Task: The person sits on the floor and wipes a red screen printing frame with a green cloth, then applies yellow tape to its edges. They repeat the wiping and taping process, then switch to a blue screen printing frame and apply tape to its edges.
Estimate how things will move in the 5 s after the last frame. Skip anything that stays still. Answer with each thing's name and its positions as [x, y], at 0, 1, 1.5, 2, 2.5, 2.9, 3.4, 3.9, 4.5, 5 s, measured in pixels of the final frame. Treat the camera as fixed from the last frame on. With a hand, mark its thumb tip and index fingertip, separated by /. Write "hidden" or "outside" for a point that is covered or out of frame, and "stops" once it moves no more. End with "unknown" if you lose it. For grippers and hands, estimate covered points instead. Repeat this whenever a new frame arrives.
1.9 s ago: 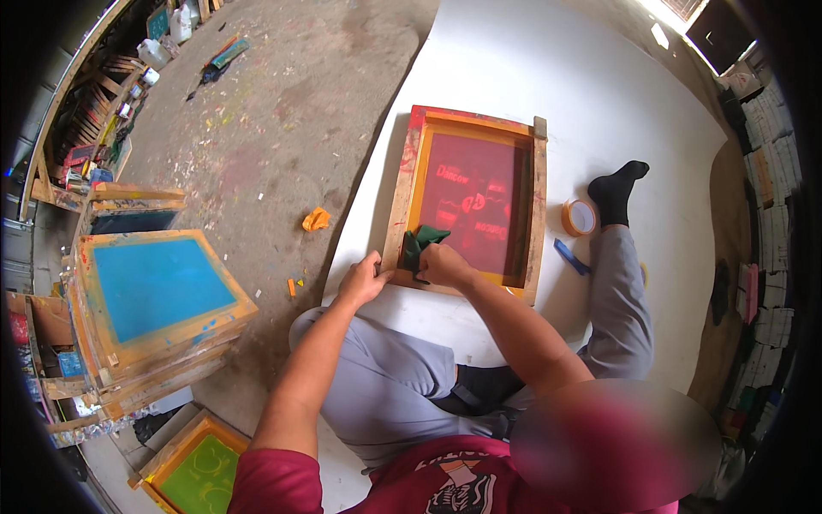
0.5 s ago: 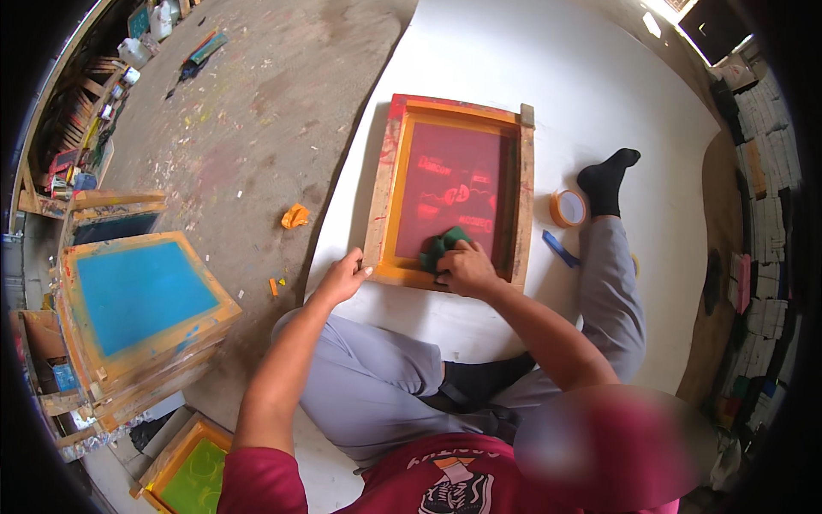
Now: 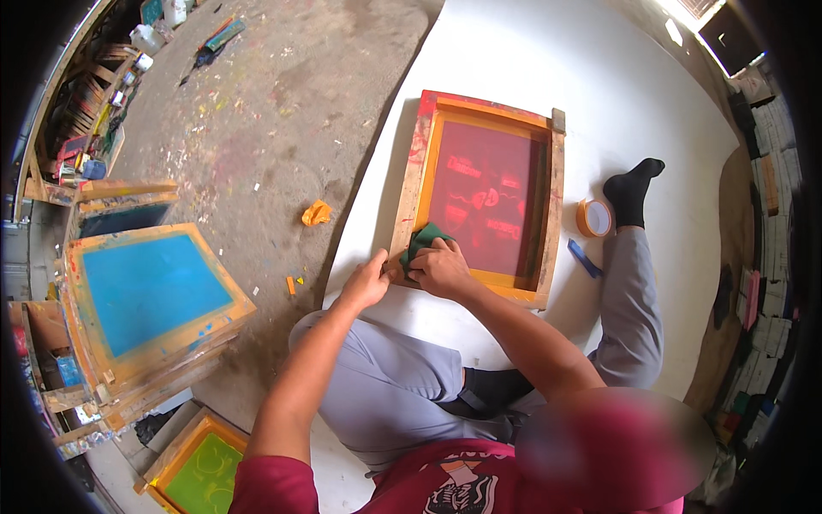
green cloth: [424, 244] [461, 259] [426, 251] [433, 253] [531, 274] [507, 264] [437, 247] [536, 282] [460, 258] [533, 281]
right hand: [412, 276]/[415, 272] [458, 285]/[464, 277] [418, 279]/[424, 271] [410, 273]/[416, 265] [527, 296]/[527, 287] [490, 289]/[497, 285] [410, 273]/[420, 270] [511, 296]/[523, 297] [419, 279]/[426, 273] [508, 295]/[515, 292]

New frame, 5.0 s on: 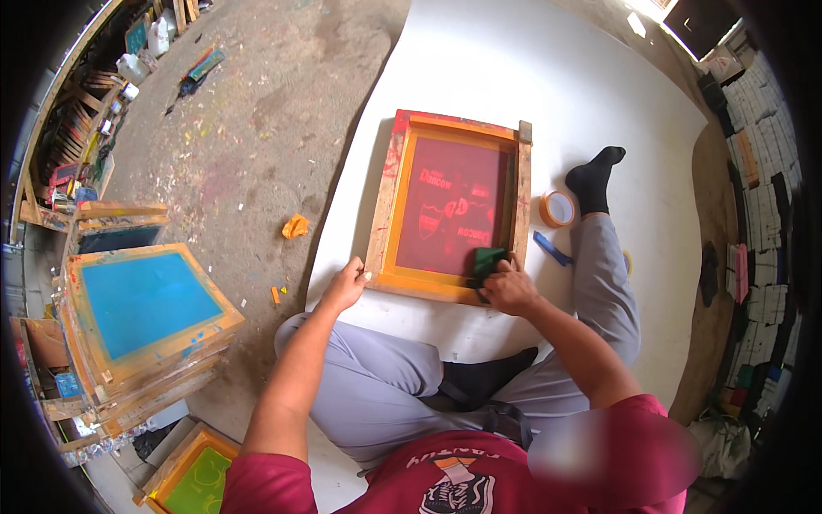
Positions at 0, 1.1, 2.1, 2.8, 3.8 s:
red screen printing frame: [451, 206] [450, 210] [422, 212] [449, 228] [456, 231]
green cloth: [487, 266] [448, 212] stops
orange-yellow tape roll: [557, 208] [557, 208] [557, 208] [557, 208] [509, 228]
left hand: [368, 275]/[360, 272] [377, 279]/[362, 275] [382, 272]/[355, 274] [369, 257]/[338, 233] [503, 264]/[475, 220]
right hand: [481, 293]/[488, 290] [506, 236]/[528, 224] [482, 262]/[480, 237] [462, 295]/[474, 276] [516, 250]/[518, 245]

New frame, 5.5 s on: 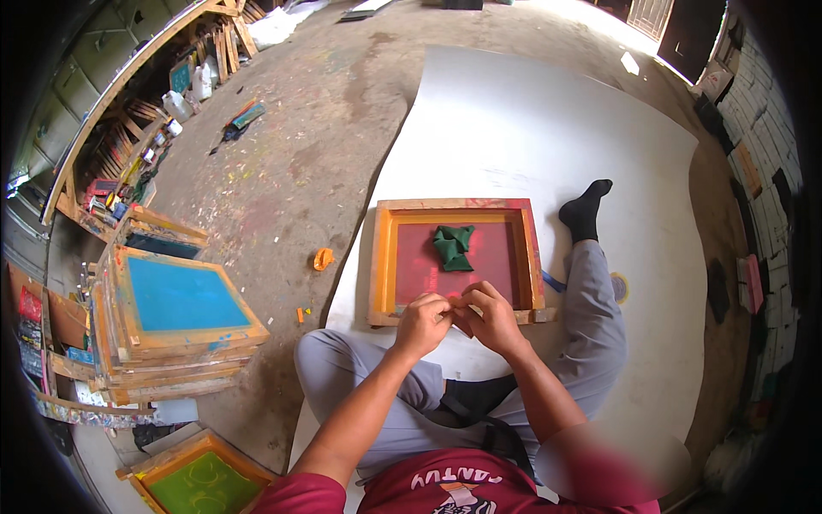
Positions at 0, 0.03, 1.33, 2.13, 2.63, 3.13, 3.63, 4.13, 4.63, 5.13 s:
orange-yellow tape roll: [459, 310] [460, 310] [478, 297] [553, 275] [553, 288] [564, 296] [572, 300] [578, 299] [566, 299] [574, 299]
left hand: [452, 314]/[450, 307] [452, 312]/[450, 305] [437, 286]/[432, 295] [369, 281]/[367, 289] [380, 300]/[378, 308] [382, 308]/[378, 313] [383, 309]/[378, 313] [382, 313]/[376, 318] [386, 315]/[378, 320] [388, 316]/[379, 319]
right hand: [461, 311]/[460, 302] [460, 312]/[461, 299] [464, 314]/[473, 283] [539, 296]/[541, 266] [541, 309]/[544, 287] [551, 319]/[554, 300] [557, 327]/[567, 302] [559, 324]/[562, 306] [555, 320]/[560, 307] [555, 315]/[555, 307]

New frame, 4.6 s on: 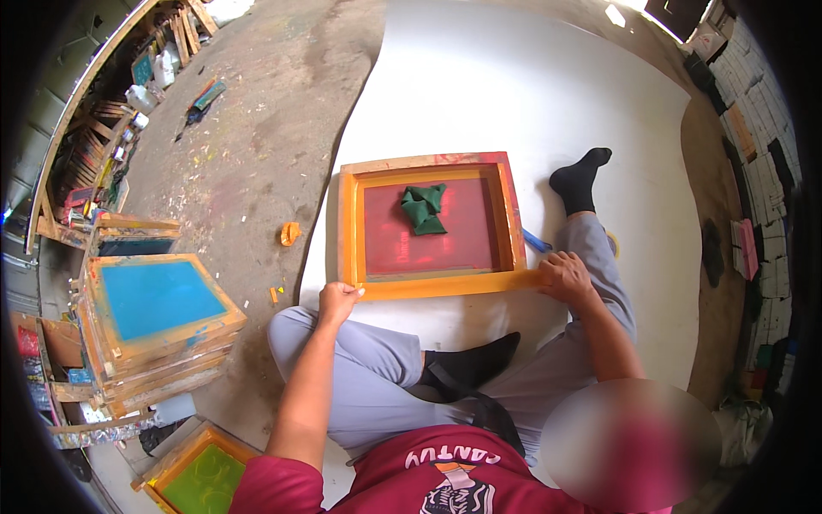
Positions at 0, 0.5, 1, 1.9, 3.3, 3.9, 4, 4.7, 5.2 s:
orange-yellow tape roll: [546, 276] [559, 277] [575, 274] [568, 276] [568, 276] [568, 276] [568, 276] [564, 277] [574, 223]
blue utility knife: [536, 242] [536, 242] [536, 242] [526, 237] [526, 278] [526, 288] [527, 292] [549, 268] [572, 220]
right hand: [542, 286]/[546, 272] [541, 280]/[541, 272] [521, 294]/[526, 256] [532, 242]/[534, 239] [526, 292]/[527, 273] [526, 305]/[528, 286] [527, 309]/[529, 289] [545, 275]/[557, 273] [567, 229]/[577, 227]

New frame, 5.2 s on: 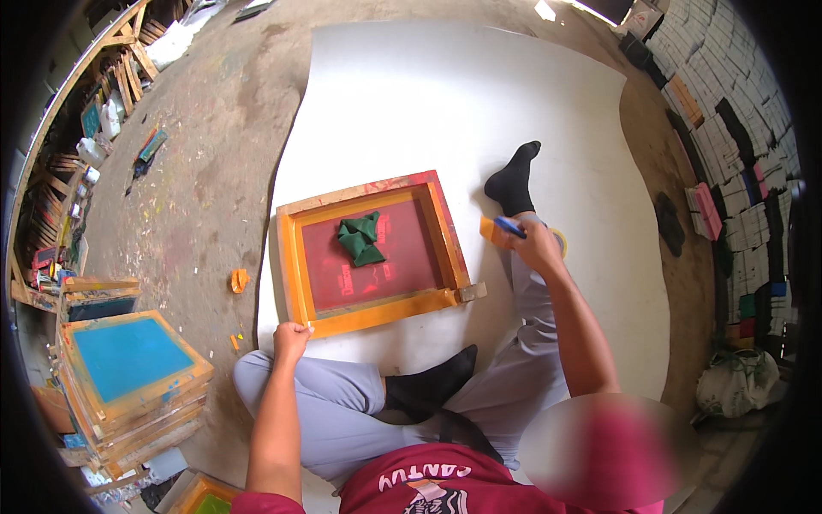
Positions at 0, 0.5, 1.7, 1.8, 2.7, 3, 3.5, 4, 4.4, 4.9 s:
orange-yellow tape roll: [502, 235] [482, 209] stops
blue utility knife: [510, 227] [476, 225] [488, 248] stops
strip of yellow tape: [383, 312] [379, 311] [331, 290] [334, 287] [377, 296] [377, 297] [378, 295] [376, 294] [376, 294] [379, 304]
left hand: [311, 328]/[305, 335] [305, 317]/[299, 324] [259, 292]/[254, 294] [251, 290]/[246, 292] [299, 305]/[297, 308] [300, 308]/[298, 310] [303, 310]/[298, 307] [301, 307]/[296, 302] [301, 308]/[300, 305] [306, 321]/[311, 320]
right hand: [507, 236]/[518, 232] [475, 229]/[485, 221] [409, 293]/[413, 288] [432, 285]/[433, 280] [460, 276]/[464, 275] [459, 276]/[463, 275] [459, 273]/[461, 263] [456, 273]/[457, 270] [456, 275]/[455, 272] [456, 285]/[456, 284]

